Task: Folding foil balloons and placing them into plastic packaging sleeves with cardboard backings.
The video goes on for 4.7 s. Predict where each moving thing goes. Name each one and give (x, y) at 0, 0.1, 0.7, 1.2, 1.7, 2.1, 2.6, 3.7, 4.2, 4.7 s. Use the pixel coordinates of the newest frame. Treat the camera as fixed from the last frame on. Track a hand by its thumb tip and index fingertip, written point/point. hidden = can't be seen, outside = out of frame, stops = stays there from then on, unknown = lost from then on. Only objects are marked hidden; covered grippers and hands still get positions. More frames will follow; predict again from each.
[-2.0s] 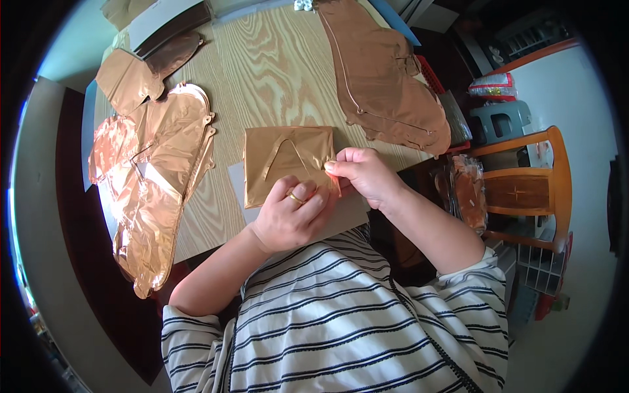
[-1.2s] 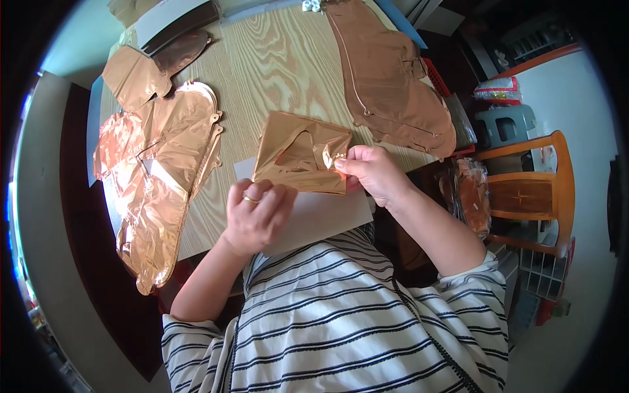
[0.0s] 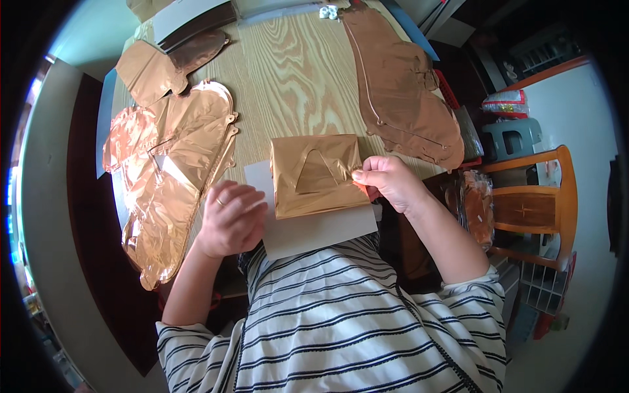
folded rose-gold foil balloon: (317, 176) (316, 180) (316, 200) (313, 197) (313, 201) (315, 201) (318, 200) (322, 214) (325, 209) (327, 208)
left hand: (262, 208)/(269, 201) (265, 195)/(271, 182) (321, 164)/(300, 157) (309, 161)/(301, 160) (301, 164)/(305, 168) (297, 166)/(303, 170) (297, 161)/(302, 163) (320, 178)/(318, 166) (326, 171)/(319, 161) (322, 169)/(320, 169)
right hand: (351, 173)/(358, 179) (350, 175)/(356, 182) (347, 187)/(350, 192) (347, 187)/(351, 194) (343, 191)/(348, 199) (345, 190)/(350, 193) (347, 187)/(353, 194) (349, 200)/(353, 201) (356, 196)/(357, 199) (362, 194)/(363, 199)

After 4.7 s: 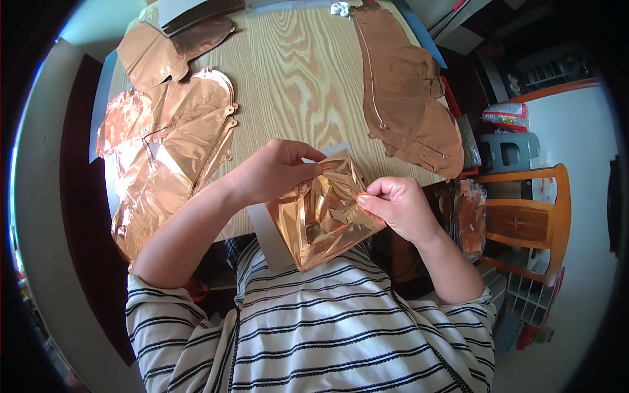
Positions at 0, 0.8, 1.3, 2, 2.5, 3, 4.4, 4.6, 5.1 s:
folded rose-gold foil balloon: (323, 210) (318, 207) (331, 195) (331, 194) (329, 194) (332, 195) (316, 204) stops
left hand: (321, 170)/(319, 170) (298, 164)/(307, 159) (266, 205)/(285, 150) (298, 208)/(304, 192) (288, 182)/(293, 170) (284, 177)/(291, 157) (268, 182)/(272, 166) (271, 188)/(273, 169) (266, 185)/(274, 172)
right hand: (360, 198)/(360, 203) (360, 193)/(362, 201) (372, 182)/(374, 189) (371, 187)/(374, 190) (373, 188)/(376, 190) (375, 190)/(378, 192) (353, 196)/(358, 203) (353, 194)/(356, 198) (351, 190)/(356, 194)

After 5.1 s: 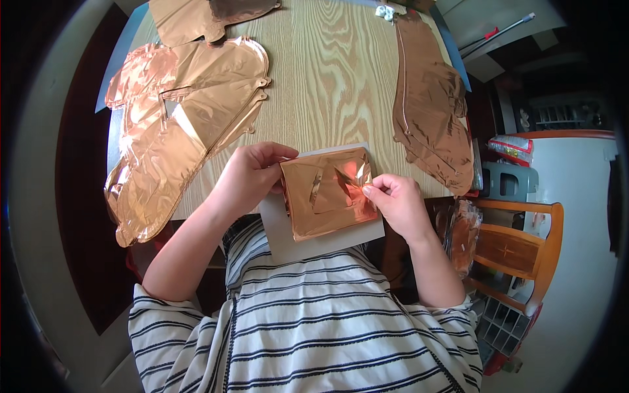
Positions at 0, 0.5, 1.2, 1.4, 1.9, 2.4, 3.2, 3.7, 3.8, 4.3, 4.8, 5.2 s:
folded rose-gold foil balloon: (328, 193) (320, 190) (326, 187) (326, 186) (322, 186) (321, 165) (325, 163) stops
left hand: (284, 166)/(293, 154) (290, 168)/(284, 160) (291, 151)/(293, 131) (292, 149)/(293, 129) (306, 200)/(312, 163) (305, 182)/(311, 140) (302, 182)/(314, 141) (301, 179)/(313, 141) (301, 179)/(313, 141) (302, 180)/(313, 141) (303, 178)/(315, 141) (303, 173)/(317, 137)
right hand: (367, 188)/(370, 192) (357, 183)/(360, 187) (364, 185)/(366, 189) (364, 184)/(365, 187) (364, 187)/(367, 189) (363, 166)/(369, 171) (385, 145)/(386, 135) (374, 133)/(371, 128) (375, 132)/(372, 128) (378, 133)/(375, 130) (376, 141)/(374, 148) (377, 135)/(374, 144)

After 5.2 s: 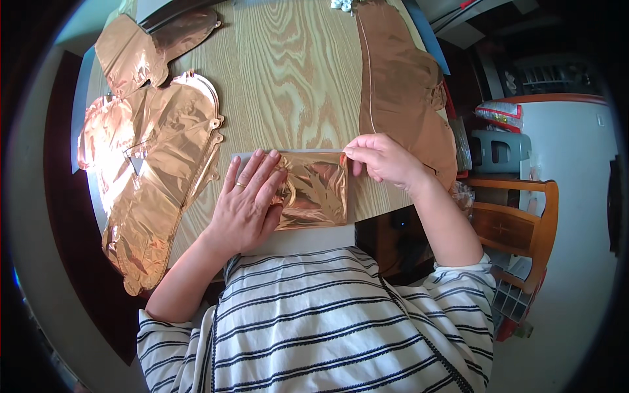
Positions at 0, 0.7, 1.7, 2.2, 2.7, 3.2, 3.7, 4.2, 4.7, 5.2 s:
left hand: (274, 207)/(281, 170) (289, 212)/(283, 170) (286, 213)/(279, 164) (304, 218)/(303, 166) (294, 212)/(294, 166) (296, 213)/(290, 165) (297, 211)/(291, 164) (268, 160)/(261, 149) (278, 165)/(264, 158) (275, 163)/(270, 157)
right hand: (346, 152)/(344, 161) (348, 149)/(353, 158) (311, 198)/(327, 145) (303, 197)/(315, 146) (349, 170)/(352, 126) (308, 192)/(315, 143) (283, 209)/(293, 153) (291, 204)/(303, 151) (290, 206)/(303, 154) (315, 171)/(318, 140)

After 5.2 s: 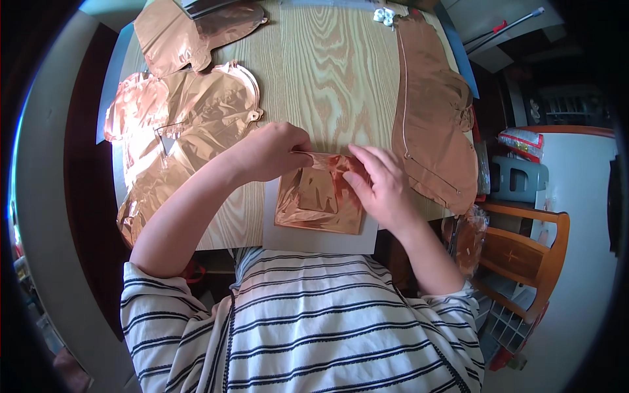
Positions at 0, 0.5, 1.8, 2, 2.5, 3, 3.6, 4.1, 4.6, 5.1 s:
folded rose-gold foil balloon: (320, 194) (320, 198) (318, 206) (318, 207) (317, 218) (321, 215) (322, 212) (320, 208) (324, 206) (323, 202)
left hand: (308, 163)/(303, 157) (307, 166)/(303, 160) (311, 175)/(304, 168) (329, 180)/(321, 173) (303, 183)/(298, 180) (295, 173)/(287, 174) (297, 164)/(292, 173) (292, 164)/(294, 170) (295, 165)/(292, 172) (288, 163)/(285, 163)
right hand: (346, 176)/(353, 147) (343, 172)/(345, 171) (334, 178)/(335, 180) (335, 180)/(336, 180) (338, 190)/(338, 193) (343, 187)/(345, 193) (347, 184)/(350, 191) (348, 180)/(350, 187) (347, 178)/(348, 184) (357, 166)/(349, 174)

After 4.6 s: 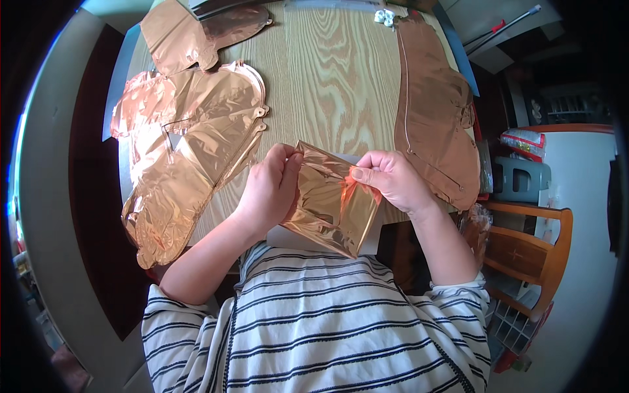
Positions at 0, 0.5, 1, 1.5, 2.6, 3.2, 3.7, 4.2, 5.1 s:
folded rose-gold foil balloon: (329, 199) (328, 195) (316, 187) (319, 185) (325, 174) (335, 152) stops
grey cardboard backing sheet: (325, 205) (325, 205) (325, 205) (325, 205) (329, 183) (335, 157) stops
left hand: (300, 159)/(297, 167) (294, 157)/(291, 157) (274, 148)/(275, 152) (279, 148)/(280, 153) (291, 152)/(282, 128) (336, 163)/(321, 118) (337, 172)/(317, 126) (333, 171)/(317, 126) (327, 171)/(312, 124)
right hand: (352, 172)/(352, 178) (361, 160)/(353, 169) (370, 176)/(353, 173) (366, 170)/(359, 182) (358, 156)/(366, 164) (363, 130)/(373, 136) (350, 142)/(368, 107) (331, 167)/(356, 122) (338, 163)/(361, 119)

